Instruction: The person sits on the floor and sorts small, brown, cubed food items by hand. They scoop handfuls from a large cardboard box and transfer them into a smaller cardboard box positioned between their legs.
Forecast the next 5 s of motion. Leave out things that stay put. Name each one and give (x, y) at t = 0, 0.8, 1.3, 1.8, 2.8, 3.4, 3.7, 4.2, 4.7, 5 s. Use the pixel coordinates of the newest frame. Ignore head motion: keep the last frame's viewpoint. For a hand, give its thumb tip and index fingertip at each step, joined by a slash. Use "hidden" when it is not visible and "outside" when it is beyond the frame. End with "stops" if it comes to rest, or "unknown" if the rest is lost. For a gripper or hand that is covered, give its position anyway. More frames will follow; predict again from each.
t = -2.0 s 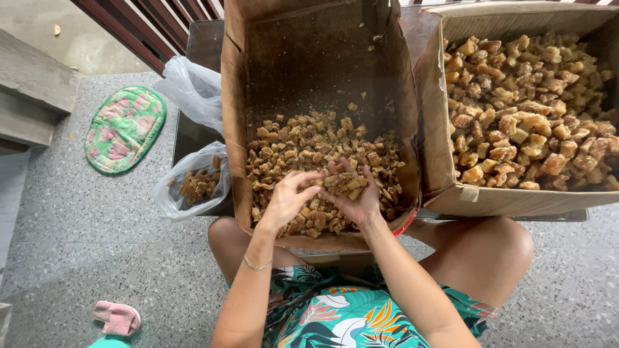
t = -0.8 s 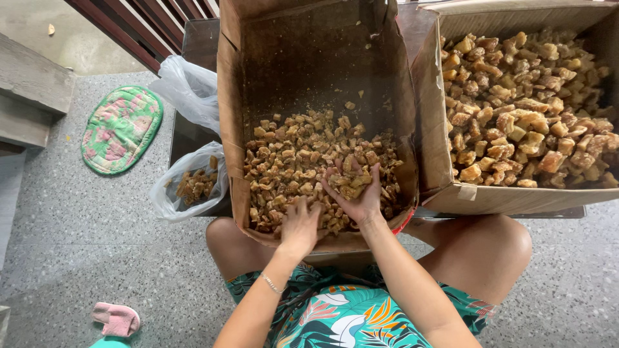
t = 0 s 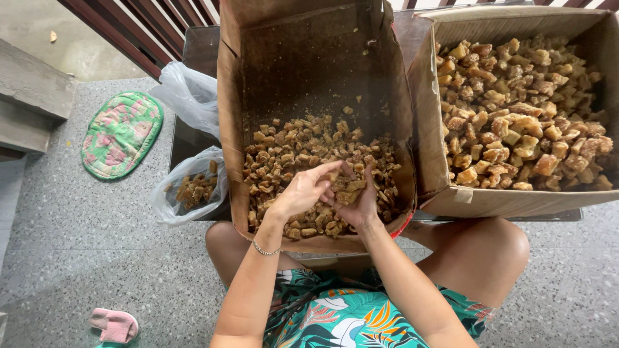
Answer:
handful of brown food cubes: (348, 187) (349, 180) (347, 184) (548, 100) hidden hidden hidden hidden hidden hidden
left hand: (328, 182)/(341, 160) (341, 224)/(341, 220) (362, 296)/(360, 276) (307, 176)/(302, 152) (333, 190)/(323, 173) (311, 196)/(315, 191) (306, 178)/(310, 170) (324, 170)/(325, 162) (325, 167)/(332, 156) (307, 191)/(295, 169)
right hand: (373, 165)/(341, 164) (371, 166)/(344, 164) (373, 163)/(342, 159) (608, 76)/(569, 77) (338, 178)/(341, 170) (351, 161)/(344, 164) (357, 161)/(341, 155) (359, 166)/(330, 162) (352, 166)/(329, 161) (356, 167)/(343, 159)

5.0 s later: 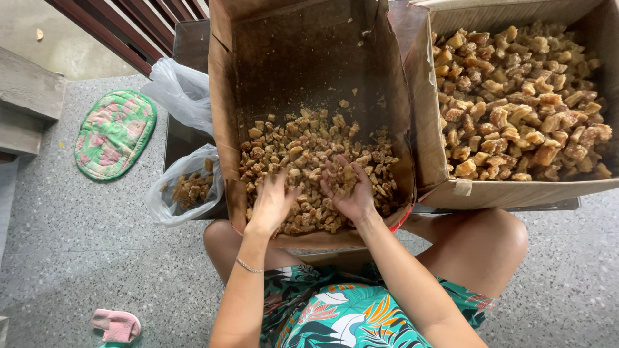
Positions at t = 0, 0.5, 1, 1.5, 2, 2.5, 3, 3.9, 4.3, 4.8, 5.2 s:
handful of brown food cubes: (341, 179) (344, 180) (342, 181) (339, 181) (340, 179) (358, 169) (360, 170) (342, 176) (341, 175) (340, 166) (336, 171)
left hand: (304, 190)/(291, 168) (308, 200)/(310, 191) (334, 172)/(334, 161) (323, 164)/(331, 158) (311, 153)/(327, 147) (320, 184)/(321, 176) (306, 209)/(311, 193) (315, 187)/(326, 164) (302, 170)/(306, 169) (348, 187)/(347, 172) (346, 189)/(331, 186)
right hand: (354, 163)/(339, 156) (355, 164)/(341, 157) (354, 163)/(333, 155) (354, 163)/(335, 157) (354, 162)/(334, 158) (374, 155)/(362, 147) (376, 158)/(363, 147) (357, 162)/(333, 158) (358, 161)/(337, 155) (356, 160)/(330, 162) (351, 162)/(325, 162)

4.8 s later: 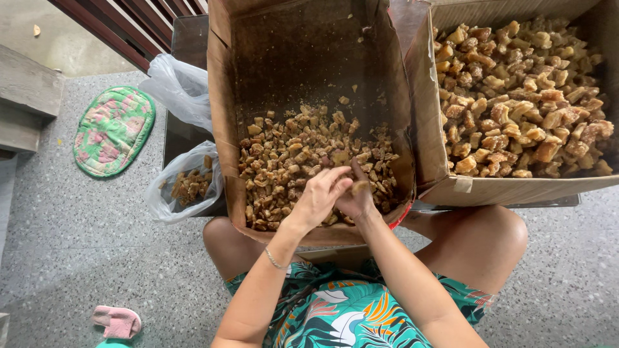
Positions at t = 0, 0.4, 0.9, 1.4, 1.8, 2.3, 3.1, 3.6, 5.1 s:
handful of brown food cubes: (340, 162) (337, 167) (341, 175) (338, 176) (339, 176) (340, 178) (341, 178) (352, 163) hidden
single brown food cube: hidden hidden (334, 180) (322, 177) (186, 178) hidden hidden hidden hidden
left hand: (349, 183)/(348, 168) (347, 185)/(331, 183) (327, 175)/(331, 177) (313, 174)/(317, 178) (178, 179)/(179, 181) (229, 172)/(224, 146) (331, 166)/(334, 157) (293, 176)/(294, 165) (304, 187)/(278, 163)
right hand: (356, 157)/(331, 158) (351, 158)/(325, 158) (353, 157)/(329, 157) (353, 159)/(333, 155) (351, 160)/(327, 160) (353, 162)/(334, 155) (356, 160)/(335, 156) (372, 144)/(350, 139) (352, 156)/(349, 152)

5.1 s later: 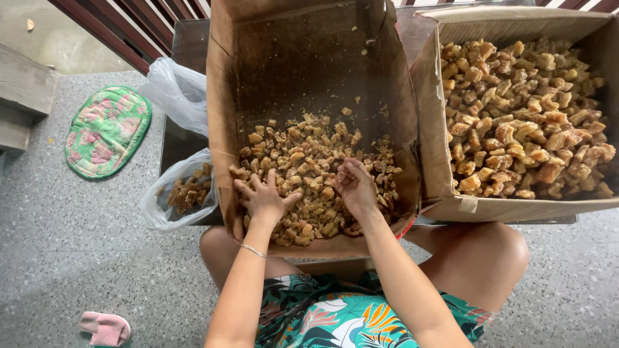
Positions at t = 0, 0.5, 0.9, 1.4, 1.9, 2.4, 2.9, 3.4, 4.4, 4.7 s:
handful of brown food cubes: hidden hidden (324, 193) (330, 187) (365, 171) (357, 174) (342, 180) stops
left hand: (302, 196)/(276, 170) (295, 184)/(292, 184) (324, 165)/(326, 163) (308, 152)/(320, 152) (318, 177)/(325, 165) (296, 195)/(295, 183) (330, 176)/(325, 163) (334, 184)/(333, 172) (319, 166)/(323, 162) (323, 160)/(325, 153)
right hand: (351, 166)/(349, 161) (354, 162)/(351, 160) (343, 163)/(315, 169) (349, 163)/(321, 166) (386, 156)/(369, 153) (374, 159)/(362, 156) (358, 163)/(334, 155) (355, 162)/(335, 155) (347, 169)/(334, 162) (353, 167)/(336, 159)

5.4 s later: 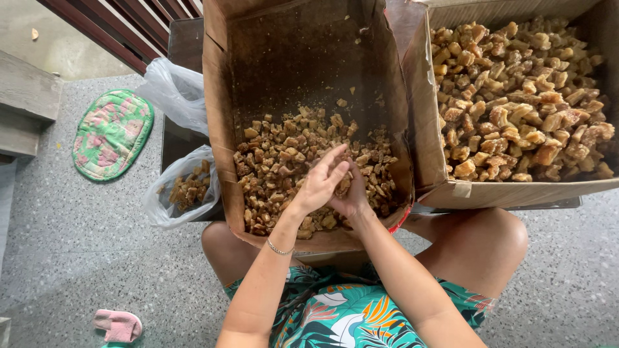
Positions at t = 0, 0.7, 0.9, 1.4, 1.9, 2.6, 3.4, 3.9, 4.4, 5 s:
handful of brown food cubes: (342, 183) (361, 168) (354, 168) (340, 178) (334, 187) (338, 182) (506, 127) hidden hidden hidden
left hand: (345, 162)/(344, 143) (313, 184)/(312, 183) (287, 166)/(300, 173) (325, 178)/(329, 161) (326, 172)/(324, 161) (323, 171)/(325, 156) (282, 176)/(281, 165) (259, 157)/(249, 143) (292, 188)/(276, 170) (308, 163)/(311, 160)
right hand: (348, 158)/(328, 155) (377, 152)/(365, 144) (373, 153)/(358, 144) (356, 160)/(333, 152) (338, 163)/(324, 163) (350, 161)/(333, 159) (527, 99)/(529, 82) (408, 124)/(411, 131) (347, 164)/(344, 163) (341, 157)/(318, 155)

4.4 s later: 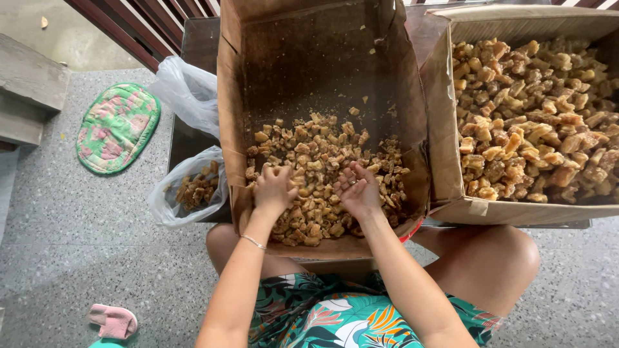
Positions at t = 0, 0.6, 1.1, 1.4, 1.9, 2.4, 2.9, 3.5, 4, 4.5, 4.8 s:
handful of brown food cubes: hidden (344, 189) (344, 187) (346, 185) (336, 193) (343, 182) (342, 191) (336, 185) (352, 181) (349, 178) (344, 183)
left hand: (301, 189)/(286, 170) (321, 164)/(323, 162) (304, 174)/(312, 163) (307, 187)/(308, 158) (317, 184)/(314, 160) (337, 183)/(340, 159) (321, 185)/(319, 175) (319, 179)/(324, 169) (302, 210)/(290, 183) (298, 193)/(301, 183) (324, 180)/(336, 167)
right hand: (358, 167)/(356, 167) (354, 160)/(331, 157) (358, 161)/(330, 157) (359, 161)/(334, 156) (330, 180)/(325, 179) (349, 168)/(332, 165) (345, 168)/(333, 170) (343, 172)/(330, 168) (358, 163)/(353, 166) (358, 161)/(347, 156) (363, 158)/(334, 156)

